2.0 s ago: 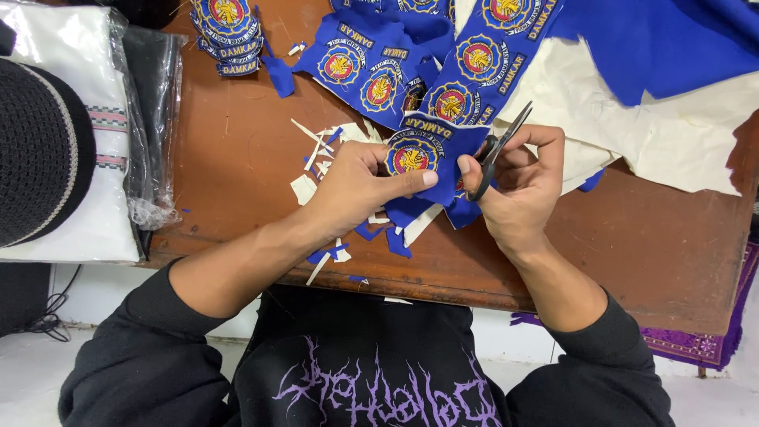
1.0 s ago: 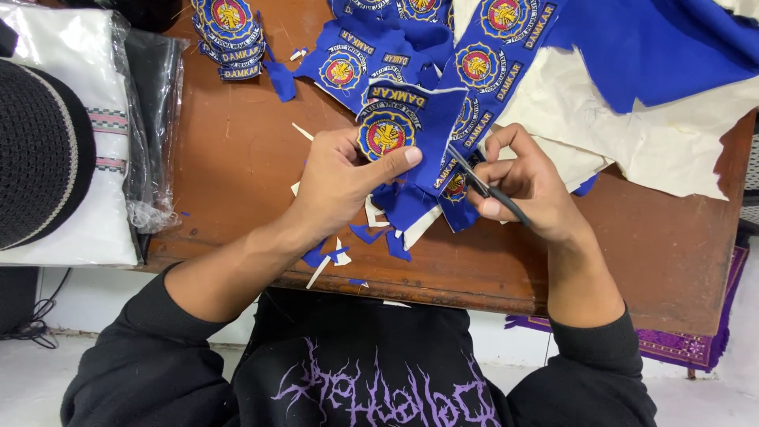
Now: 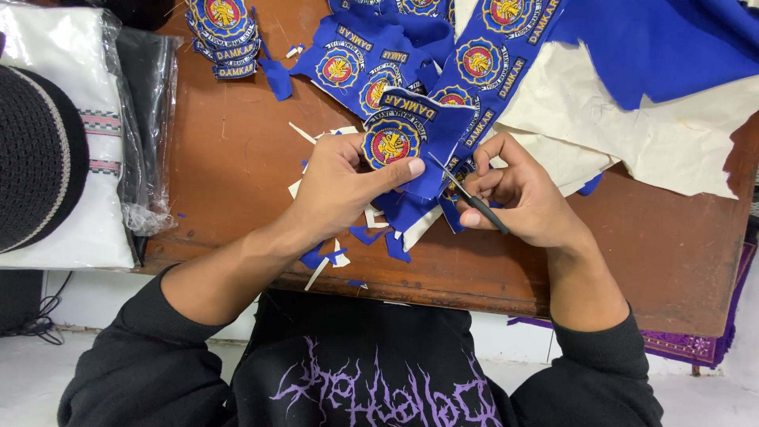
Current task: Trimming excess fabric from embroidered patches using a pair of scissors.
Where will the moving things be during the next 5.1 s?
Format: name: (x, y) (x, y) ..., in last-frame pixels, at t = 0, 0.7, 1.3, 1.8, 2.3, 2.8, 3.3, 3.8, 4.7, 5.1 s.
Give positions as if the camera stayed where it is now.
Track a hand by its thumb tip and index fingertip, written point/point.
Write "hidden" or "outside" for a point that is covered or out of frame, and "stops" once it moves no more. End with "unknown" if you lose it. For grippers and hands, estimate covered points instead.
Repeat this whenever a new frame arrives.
black-handled scissors: (463, 192) (461, 197) (456, 196) (456, 196) (456, 206) (454, 208) (454, 209) (456, 208) (483, 204) (515, 144)
blue embroidered DAMKAR patch: (406, 140) (410, 152) (406, 146) (406, 149) (410, 159) (411, 161) (412, 160) (415, 158) (413, 153) (430, 173)
left hand: (415, 163)/(408, 161) (424, 177)/(416, 179) (420, 173)/(410, 175) (421, 177)/(411, 180) (422, 193)/(412, 196) (423, 202)/(413, 202) (423, 201)/(415, 202) (425, 198)/(418, 197) (424, 190)/(415, 188) (434, 210)/(424, 207)
right hand: (461, 220)/(476, 171) (460, 228)/(472, 179) (448, 222)/(461, 176) (453, 223)/(468, 178) (453, 230)/(460, 184) (442, 234)/(452, 181) (441, 233)/(456, 184) (444, 232)/(461, 182) (472, 223)/(501, 189) (491, 184)/(522, 125)

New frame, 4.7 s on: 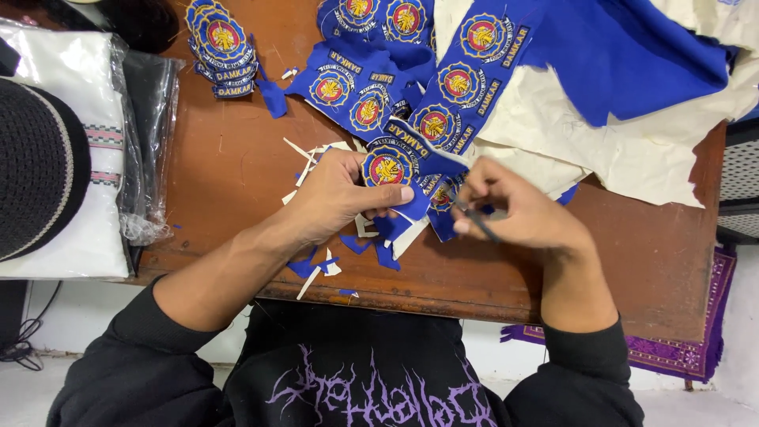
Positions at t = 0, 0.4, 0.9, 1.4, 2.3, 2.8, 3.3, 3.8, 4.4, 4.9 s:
black-handled scissors: (467, 211) (494, 155) (480, 176) (529, 149) (486, 184) (461, 186) (460, 194) (470, 187) (436, 222) (446, 199)
blue embroidered DAMKAR patch: (401, 163) (416, 182) (425, 190) (458, 165) (427, 212) (411, 195) (411, 192) (403, 178) (384, 172) (405, 170)
left hand: (411, 196)/(403, 196) (421, 216)/(412, 214) (425, 232)/(419, 224) (406, 244)/(404, 245) (422, 203)/(424, 190) (427, 193)/(421, 180) (422, 195)/(425, 180) (411, 183)/(413, 168) (394, 167)/(397, 146) (414, 161)/(400, 148)
right hand: (457, 229)/(483, 197) (473, 192)/(499, 138) (447, 197)/(484, 164) (485, 172)/(523, 140) (454, 218)/(478, 178) (431, 213)/(455, 168) (438, 202)/(478, 172) (438, 206)/(479, 158) (432, 249)/(446, 210) (431, 219)/(452, 177)

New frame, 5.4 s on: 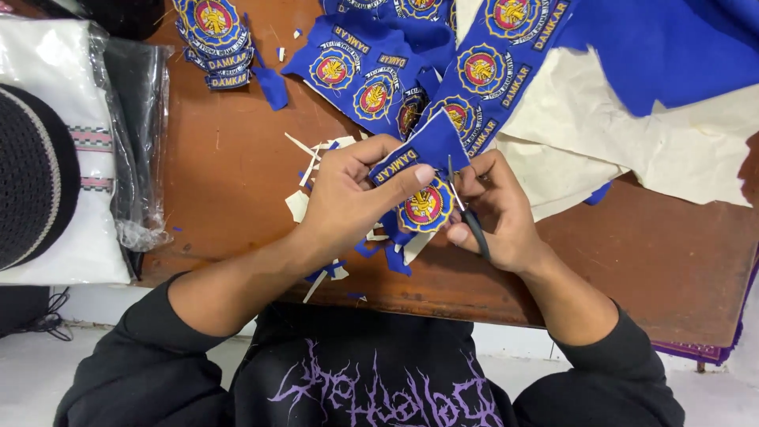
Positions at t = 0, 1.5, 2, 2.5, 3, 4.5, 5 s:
black-handled scissors: (461, 208) (455, 208) (448, 203) (449, 201) (443, 201) (490, 167) (519, 153)
blue embroidered DAMKAR patch: (421, 180) (416, 179) (413, 173) (413, 178) (406, 183) (423, 227) (430, 187)
left hand: (423, 173)/(419, 172) (423, 174)/(425, 169) (422, 166)/(419, 165) (420, 163)/(423, 165) (419, 168)/(423, 165) (443, 219)/(450, 205) (434, 199)/(445, 176)
right hand: (448, 231)/(466, 186) (445, 235)/(462, 186) (435, 229)/(464, 186) (433, 223)/(466, 183) (432, 229)/(464, 188) (451, 190)/(495, 169) (480, 160)/(524, 154)

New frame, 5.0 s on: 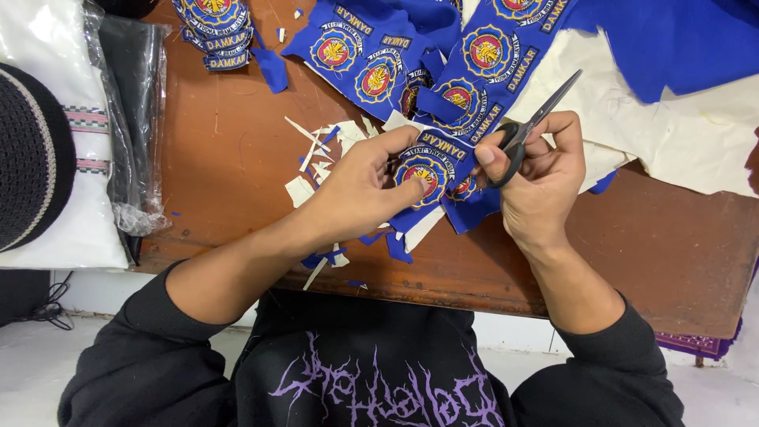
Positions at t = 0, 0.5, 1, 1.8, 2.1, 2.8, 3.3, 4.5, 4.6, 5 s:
black-handled scissors: (522, 133) (518, 138) (514, 135) (465, 176) (454, 192) stops
blue embroidered DAMKAR patch: (427, 170) (423, 174) (422, 171) (380, 125) (387, 148) (398, 154) stops
left hand: (430, 182)/(442, 157) (439, 180)/(437, 161) (445, 184)/(444, 154) (396, 129)/(394, 85) (406, 144)/(406, 117) (400, 152)/(397, 133) (410, 158)/(397, 130) stops
right hand: (479, 141)/(527, 134) (474, 148)/(522, 140) (475, 146)/(520, 139) (454, 201)/(473, 150) (454, 218)/(464, 167) stops

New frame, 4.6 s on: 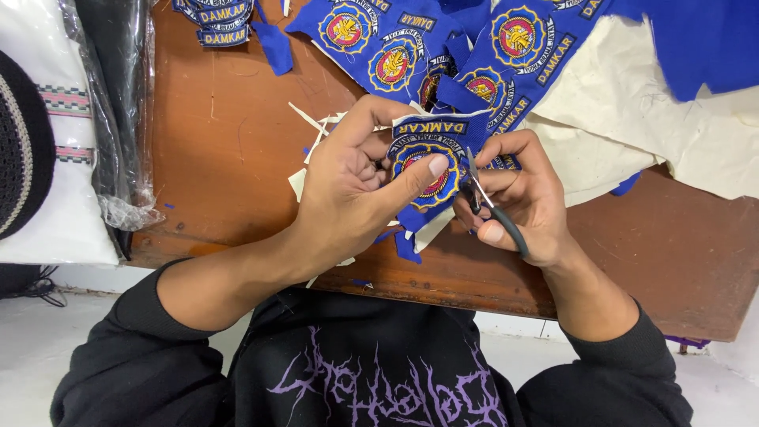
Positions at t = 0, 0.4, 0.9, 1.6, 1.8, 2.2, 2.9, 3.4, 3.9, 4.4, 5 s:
right hand: (481, 228)/(488, 169) (480, 230)/(488, 171) (474, 228)/(490, 171) (471, 230)/(492, 176) (472, 233)/(492, 178) (472, 234)/(489, 180) (473, 237)/(492, 181) (475, 238)/(491, 184) (472, 238)/(491, 182) (473, 232)/(487, 181) (472, 230)/(484, 180)

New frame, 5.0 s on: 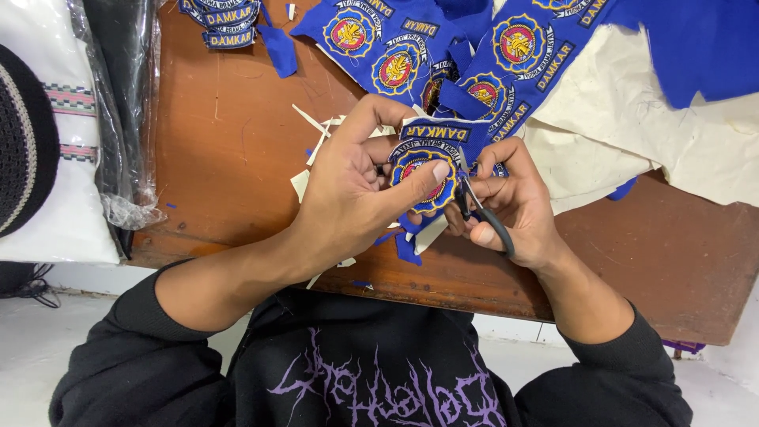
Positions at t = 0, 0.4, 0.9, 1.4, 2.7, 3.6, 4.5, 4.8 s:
black-handled scissors: (471, 198) (470, 197) (501, 153) (517, 150) (531, 152) (531, 139) (503, 180) (533, 171)
blue embroidered DAMKAR patch: (428, 165) (427, 163) (431, 166) (447, 176) (430, 158) (454, 200) (455, 177) (452, 158)
left hand: (445, 169)/(419, 137) (443, 166)/(417, 132) (446, 164)/(411, 152) (464, 180)/(442, 157) (443, 145)/(440, 135) (464, 193)/(466, 178) (448, 164)/(472, 169) (443, 149)/(456, 123)
right hand: (475, 230)/(486, 183) (471, 228)/(489, 184) (463, 186)/(507, 154) (476, 177)/(516, 144) (492, 151)/(556, 136) (493, 170)/(509, 127) (468, 183)/(517, 143) (489, 174)/(540, 142)

